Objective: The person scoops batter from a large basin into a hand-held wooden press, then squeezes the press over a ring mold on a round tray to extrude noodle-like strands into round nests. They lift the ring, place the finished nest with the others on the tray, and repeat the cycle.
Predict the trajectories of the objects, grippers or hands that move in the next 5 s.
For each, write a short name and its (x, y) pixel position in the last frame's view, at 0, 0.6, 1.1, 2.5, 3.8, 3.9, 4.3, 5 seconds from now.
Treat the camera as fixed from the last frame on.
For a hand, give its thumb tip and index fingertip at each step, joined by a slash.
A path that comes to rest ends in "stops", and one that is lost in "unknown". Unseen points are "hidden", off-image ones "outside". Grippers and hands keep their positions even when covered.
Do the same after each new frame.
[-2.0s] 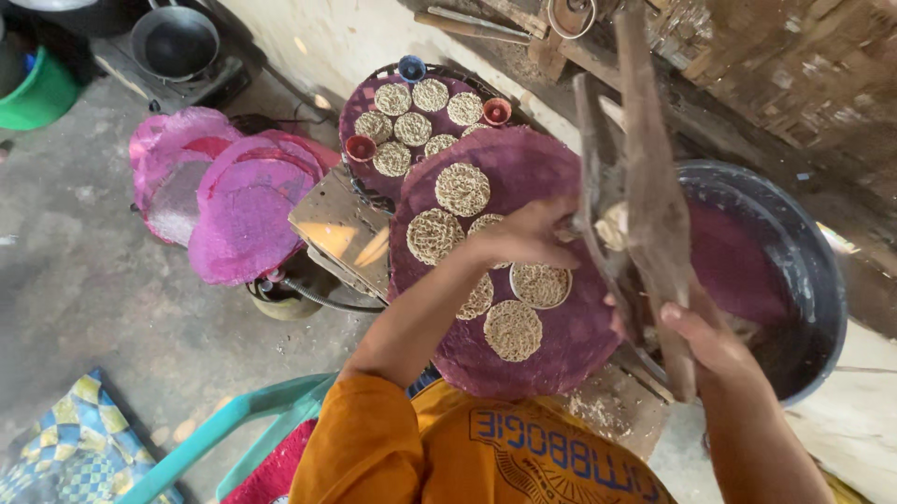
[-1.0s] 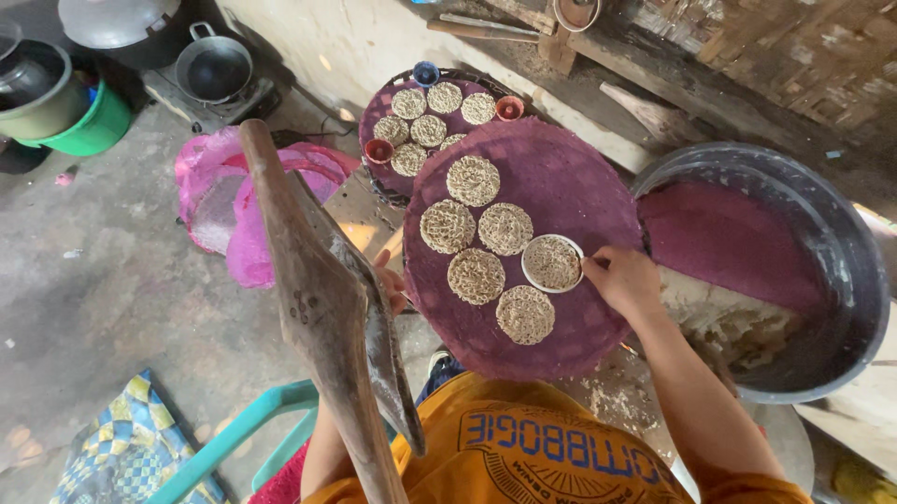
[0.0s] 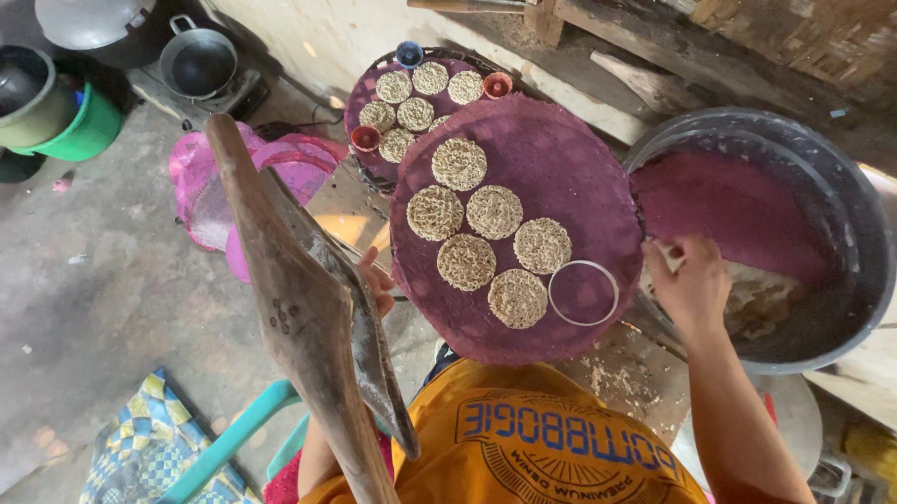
wooden press half with metal barrel: (364, 319) (374, 326) (527, 256) (528, 295) (536, 263) (495, 277) (407, 376) (402, 379)
wooden press half with white plunger: (301, 308) (318, 315) (589, 251) (563, 285) (578, 261) (530, 270) (342, 337) (336, 347)
white ring mold: (583, 293) (583, 293) (583, 293) (583, 293) (583, 293) (583, 293) (500, 320) (555, 286)
left hand: (391, 293)/(380, 292) (383, 295)/(385, 277) (526, 305)/(518, 222) (407, 179)/(450, 170) (490, 291)/(516, 245) (520, 301)/(512, 262) (400, 308)/(381, 271) (393, 319)/(374, 282)
right hand: (638, 245)/(659, 244) (591, 324)/(581, 318) (623, 331)/(567, 322) (617, 299)/(635, 338) (615, 353)/(617, 341) (589, 349)/(575, 337) (532, 303)/(545, 306) (586, 283)/(593, 283)

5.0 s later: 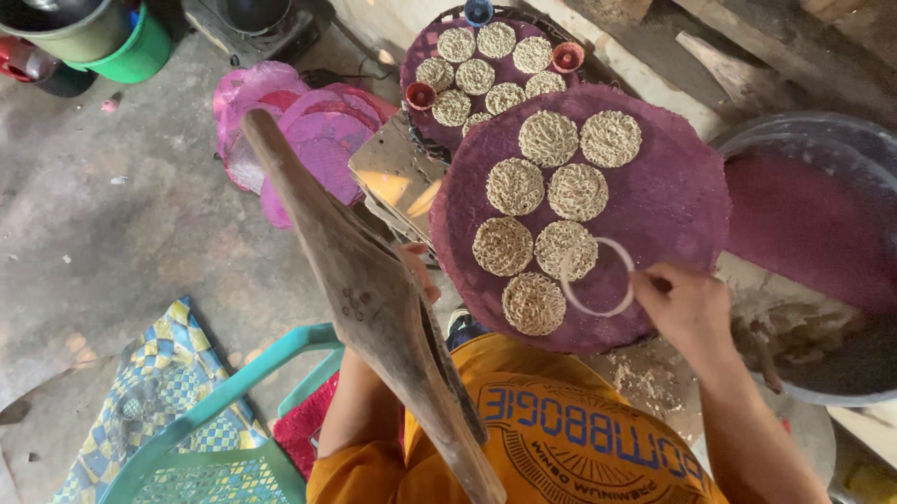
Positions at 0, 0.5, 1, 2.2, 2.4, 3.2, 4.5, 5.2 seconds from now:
wooden press half with metal barrel: (437, 343) (438, 326) (438, 329) (455, 329) (449, 335) hidden (622, 186) (578, 286)
wooden press half with white plunger: (376, 301) (382, 293) (382, 290) (401, 293) (393, 297) (419, 292) outside (698, 338)
white ring mold: (597, 276) (614, 298) (608, 298) (543, 301) (559, 307) (562, 302) (568, 308) (568, 308)
wooden-handled batter spatula: (765, 360) (765, 360) (765, 360) (765, 360) (765, 360) (765, 360) (765, 360) (845, 363)
left hand: (436, 282)/(421, 242) (448, 281)/(435, 242) (445, 283)/(432, 244) (462, 286)/(449, 250) (453, 297)/(439, 260) (475, 298)/(458, 259) (709, 234)/(767, 159) (623, 311)/(641, 262)
right hand: (633, 277)/(639, 278) (648, 298)/(659, 299) (688, 273)/(709, 268) (573, 346)/(567, 320) (584, 341)/(585, 324) (597, 335)/(598, 306) (838, 394)/(858, 341) (840, 353)/(836, 353)

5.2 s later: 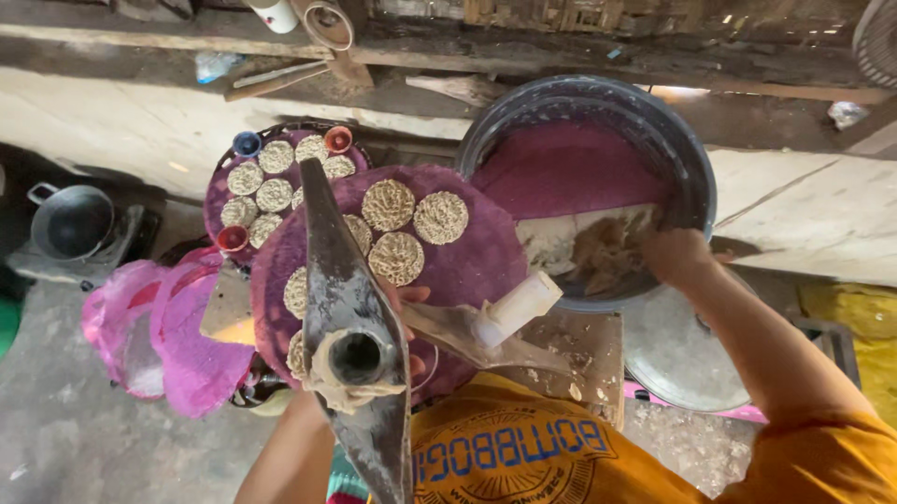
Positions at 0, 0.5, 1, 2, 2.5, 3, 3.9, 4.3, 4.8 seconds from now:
wooden press half with metal barrel: (356, 357) (367, 352) (370, 374) (551, 270) (542, 236) (526, 217) (538, 215) (518, 200) (505, 175)
wooden press half with white plunger: (479, 333) (494, 318) (490, 326) (596, 303) (583, 292) (568, 294) (575, 289) (564, 283) (548, 272)
wooden-handled batter spatula: (659, 252) (685, 199) (671, 218) (689, 227) (692, 260) (677, 202) (689, 191) (682, 191) (629, 260)
left hand: (408, 351)/(401, 302) (417, 345)/(406, 306) (416, 365)/(406, 324) (551, 290)/(545, 251) (541, 247)/(535, 215) (530, 232)/(526, 203) (547, 236)/(544, 199) (533, 224)/(532, 191) (522, 188)/(513, 168)
right hand: (655, 245)/(657, 245) (698, 199)/(703, 201) (680, 227)/(681, 228) (719, 240)/(698, 215) (616, 268)/(590, 238) (693, 211)/(691, 201) (660, 220)/(635, 206) (685, 203)/(668, 186) (614, 255)/(634, 239)

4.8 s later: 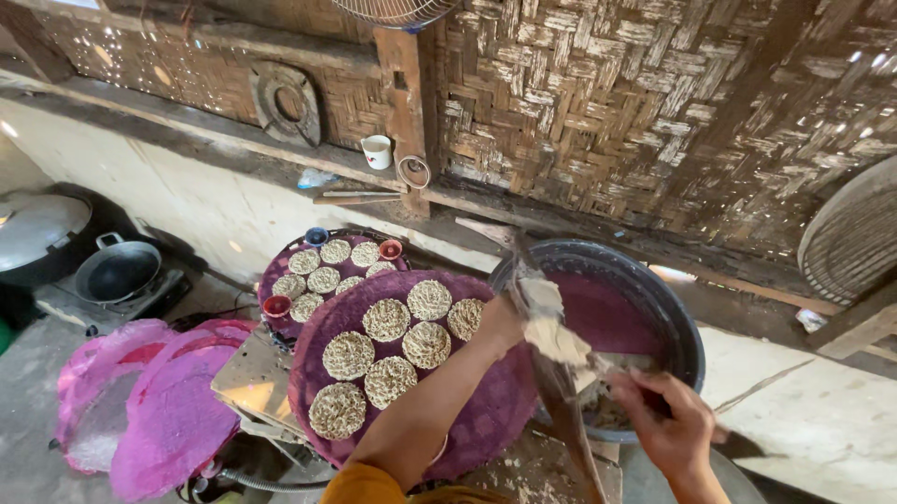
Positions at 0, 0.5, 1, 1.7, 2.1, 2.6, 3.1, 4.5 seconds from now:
wooden press half with metal barrel: (537, 301) (511, 296) (385, 321) (413, 391) (434, 405) (422, 432) (461, 419) (446, 423)
wooden press half with white plunger: (563, 392) (551, 400) (505, 412) (444, 373) (461, 379) (484, 374) (499, 384) (475, 403)
wooden-handled batter spatula: (638, 385) (627, 391) hidden hidden (596, 422) stops
left hand: (550, 313)/(543, 297) (517, 304)/(518, 298) (407, 323)/(430, 295) (429, 422)/(427, 383) (448, 433)/(451, 393) (339, 356)/(358, 255) (359, 308)/(395, 295) (344, 315)/(372, 315)
right hand: (626, 378)/(642, 367) (629, 391)/(639, 376) (523, 389)/(484, 378) (466, 461)/(458, 377) (481, 462)/(481, 369) (573, 436)/(507, 459) (554, 412)/(528, 435) (530, 455)/(520, 427)

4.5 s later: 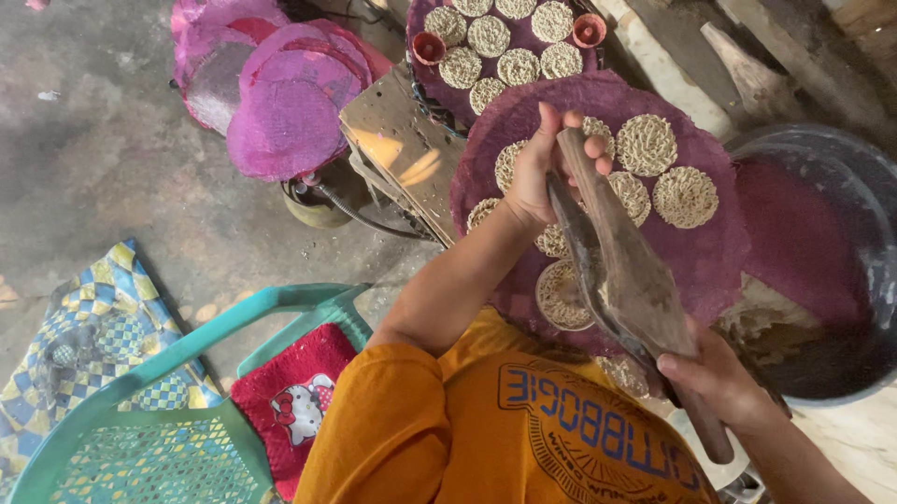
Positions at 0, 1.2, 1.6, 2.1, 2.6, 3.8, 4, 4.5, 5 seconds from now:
wooden press half with metal barrel: (591, 287) (474, 302) (480, 304) (491, 305) (600, 204) (632, 233) (649, 246) (615, 267) (710, 228)
wooden press half with white plunger: (638, 287) (414, 247) (425, 251) (432, 243) (658, 243) (666, 230) (687, 244) (650, 267) (763, 214)
white ring mold: (569, 294) (554, 296) (555, 293) (607, 271) hidden (624, 269) stops
left hand: (538, 108)/(574, 126) (475, 226)/(489, 201) (483, 238)/(496, 210) (488, 230)/(502, 200) (618, 237)/(609, 189) (585, 43)/(643, 50) (601, 62)/(654, 74) (564, 96)/(603, 116) (708, 200)/(740, 157)
right hand: (666, 362)/(648, 316) (592, 294)/(605, 300) (598, 292)/(607, 298) (644, 281)/(654, 284) (736, 327)/(657, 287) (709, 275)/(687, 313) (725, 289)/(704, 318) (685, 309)/(670, 337) (771, 294)/(719, 308)

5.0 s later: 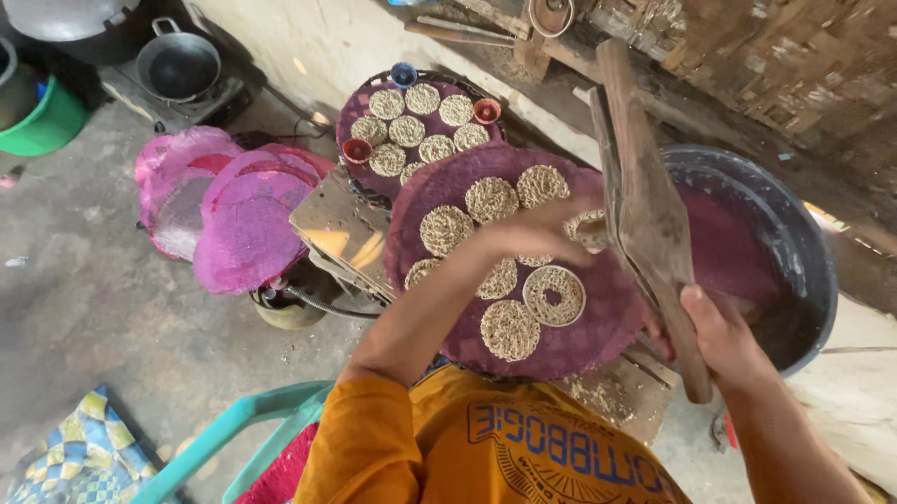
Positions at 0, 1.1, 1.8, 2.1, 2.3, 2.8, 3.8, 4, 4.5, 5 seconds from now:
wooden press half with metal barrel: (619, 245) (566, 260) (336, 247) (463, 276) (497, 284) (516, 306) (545, 316) (544, 314) (594, 294) (683, 310)
wooden press half with white plunger: (655, 224) (892, 300) (537, 242) (609, 315) (629, 326) (642, 341) (665, 337) (664, 337) (670, 343) (703, 364)
wooden-handled batter spatula: (706, 363) (706, 363) (763, 349) (797, 341) (803, 317) (760, 334) (758, 341) (750, 351) (783, 366) (885, 317)
left hand: (595, 222)/(612, 185) (609, 284)/(633, 253) (403, 259)/(392, 219) (516, 291)/(511, 249) (542, 312)/(543, 274) (563, 342)/(565, 303) (590, 340)/(590, 299) (590, 339)/(588, 296) (625, 334)/(625, 291) (674, 323)/(684, 293)
right hand: (683, 289)/(652, 312) outside (736, 353)/(748, 345) (795, 339)/(801, 341) (809, 324)/(810, 331) (756, 340)/(745, 326) (750, 355)/(735, 346) (744, 373)/(740, 371) (789, 377)/(783, 366) outside/(892, 308)

